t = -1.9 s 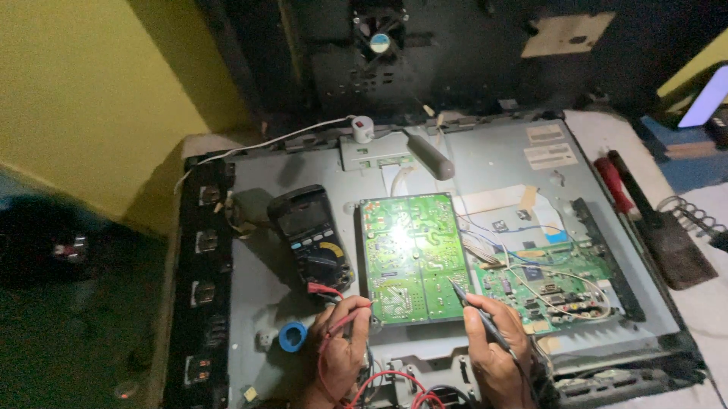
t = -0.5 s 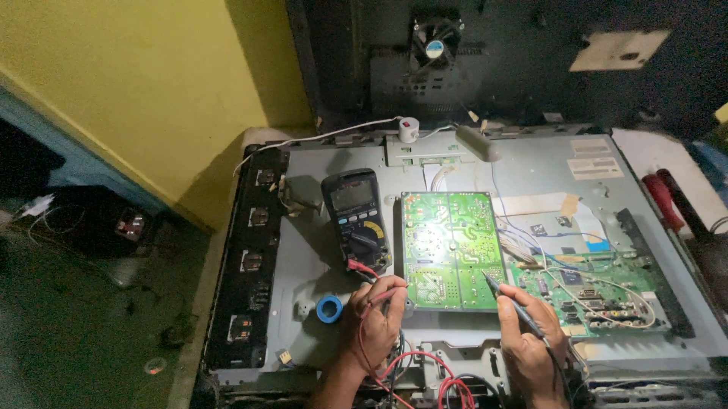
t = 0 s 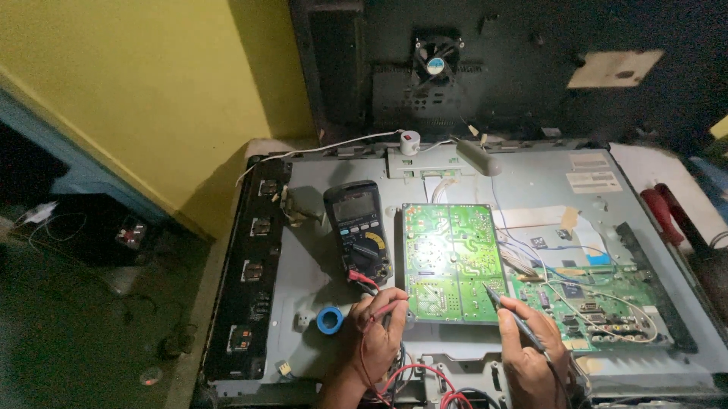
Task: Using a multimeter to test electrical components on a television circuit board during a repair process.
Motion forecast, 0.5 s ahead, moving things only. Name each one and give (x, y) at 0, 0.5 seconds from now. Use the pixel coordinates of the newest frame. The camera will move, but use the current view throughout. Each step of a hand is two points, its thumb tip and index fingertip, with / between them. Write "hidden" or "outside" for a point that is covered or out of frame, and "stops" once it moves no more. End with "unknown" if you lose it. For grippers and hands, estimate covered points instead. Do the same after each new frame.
red multimeter probe: (384, 309) (398, 328)
left hand: (403, 303)/(407, 302) (412, 324)/(414, 300)

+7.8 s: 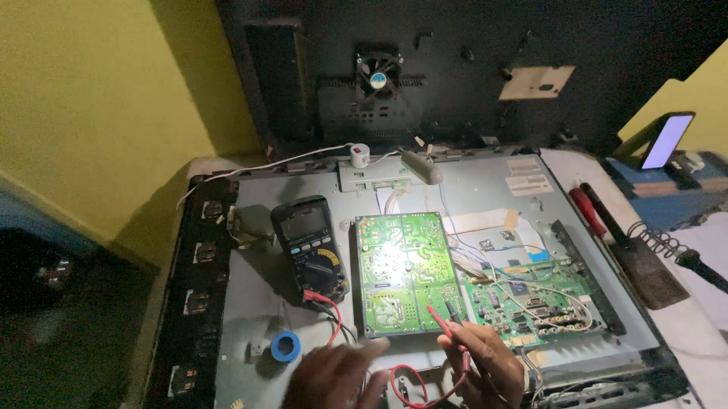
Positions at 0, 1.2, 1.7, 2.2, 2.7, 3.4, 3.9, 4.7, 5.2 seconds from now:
red multimeter probe: (445, 326) (381, 287) (391, 287) (389, 288) (394, 289) (403, 300) (407, 301) stops
black multimeter probe: (460, 324) (485, 305) (485, 301) (504, 298) (501, 298) (497, 288) (487, 290) stops
left hand: (408, 370)/(409, 336) (394, 288)/(400, 280) (404, 292)/(404, 287) (399, 293)/(402, 287) (406, 294)/(408, 287) (419, 303)/(422, 296) (425, 303)/(432, 296) stops
right hand: (449, 350)/(450, 326) (467, 300)/(470, 294) (468, 295)/(468, 290) (490, 296)/(490, 291) (482, 292)/(482, 291) (479, 287)/(479, 286) (468, 290)/(471, 288) stops

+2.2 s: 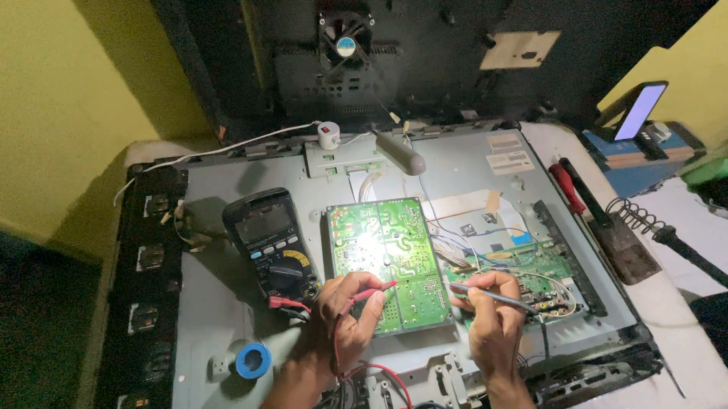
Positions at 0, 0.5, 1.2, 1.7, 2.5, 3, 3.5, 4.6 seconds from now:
red multimeter probe: (367, 293) (373, 295) (384, 307) (388, 310) (390, 309) (391, 310) (369, 299) (317, 287)
black multimeter probe: (490, 294) (487, 294) (482, 284) (473, 286) stops
left hand: (379, 298)/(382, 291) (387, 299)/(389, 290) (402, 310)/(404, 301) (408, 311)/(416, 303) (406, 309)/(412, 303) (408, 306)/(412, 305) (383, 301)/(390, 294) (332, 287)/(325, 289)
right hand: (476, 292)/(475, 287) (467, 288)/(467, 287) (464, 283)/(464, 281) (453, 286)/(455, 284) stops

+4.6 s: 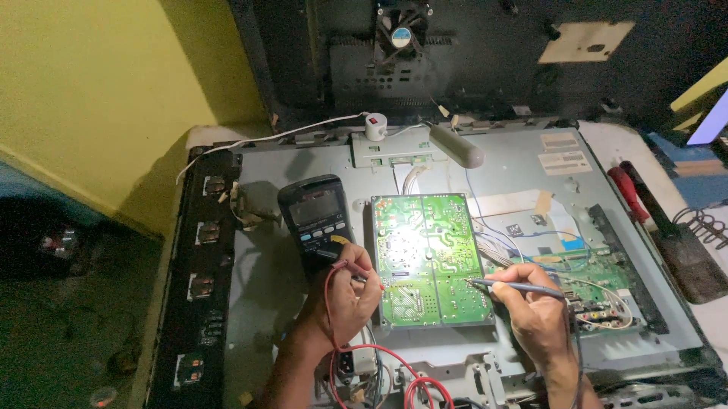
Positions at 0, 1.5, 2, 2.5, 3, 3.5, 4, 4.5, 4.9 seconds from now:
black multimeter probe: (518, 286) (516, 284) (516, 285) (543, 286) (543, 282) (539, 283) (535, 283) stops
right hand: (497, 286)/(498, 283) (496, 285)/(498, 283) (497, 284)/(499, 283) (524, 282)/(521, 279) (523, 285)/(530, 274) (517, 285)/(526, 280) (514, 286)/(524, 281) (513, 285)/(523, 281) (510, 282)/(521, 279)

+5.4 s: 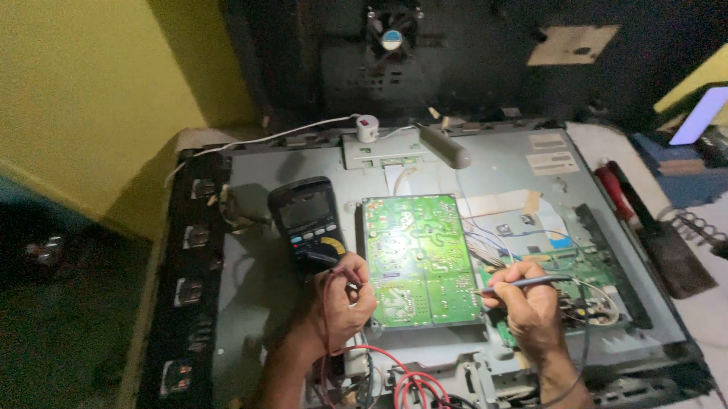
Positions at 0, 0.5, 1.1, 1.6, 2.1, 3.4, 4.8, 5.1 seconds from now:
black multimeter probe: (521, 284) (520, 285) (521, 285) (521, 285) (519, 284) (519, 284) (508, 287) (502, 286)
right hand: (499, 285)/(508, 281) (500, 286)/(506, 283) (499, 287)/(506, 283) (498, 286)/(507, 284) (496, 286)/(505, 284) (496, 287)/(504, 283) (479, 290)/(491, 284) (479, 288)/(490, 282)

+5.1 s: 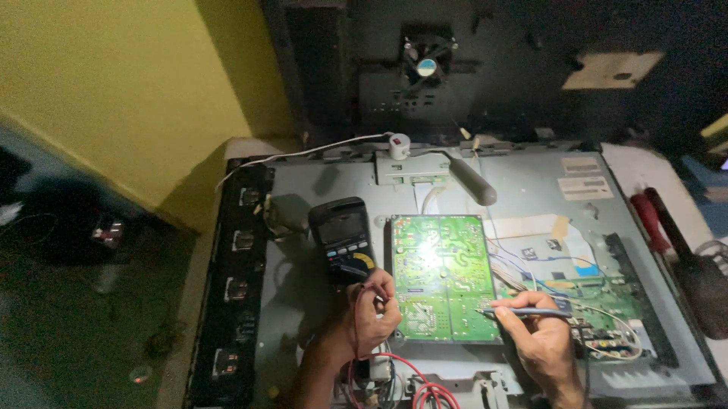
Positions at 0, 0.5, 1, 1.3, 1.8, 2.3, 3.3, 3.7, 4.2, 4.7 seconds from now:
black multimeter probe: (526, 311) (529, 312) (530, 311) (527, 310) (528, 309) (536, 310) (558, 325) (549, 337) stops
right hand: (503, 311)/(514, 306) (503, 312)/(514, 307) (504, 310)/(515, 305) (502, 307)/(513, 303) (502, 307)/(513, 302) (509, 307)/(521, 304) (529, 316)/(536, 315) (526, 330)/(535, 326) stops

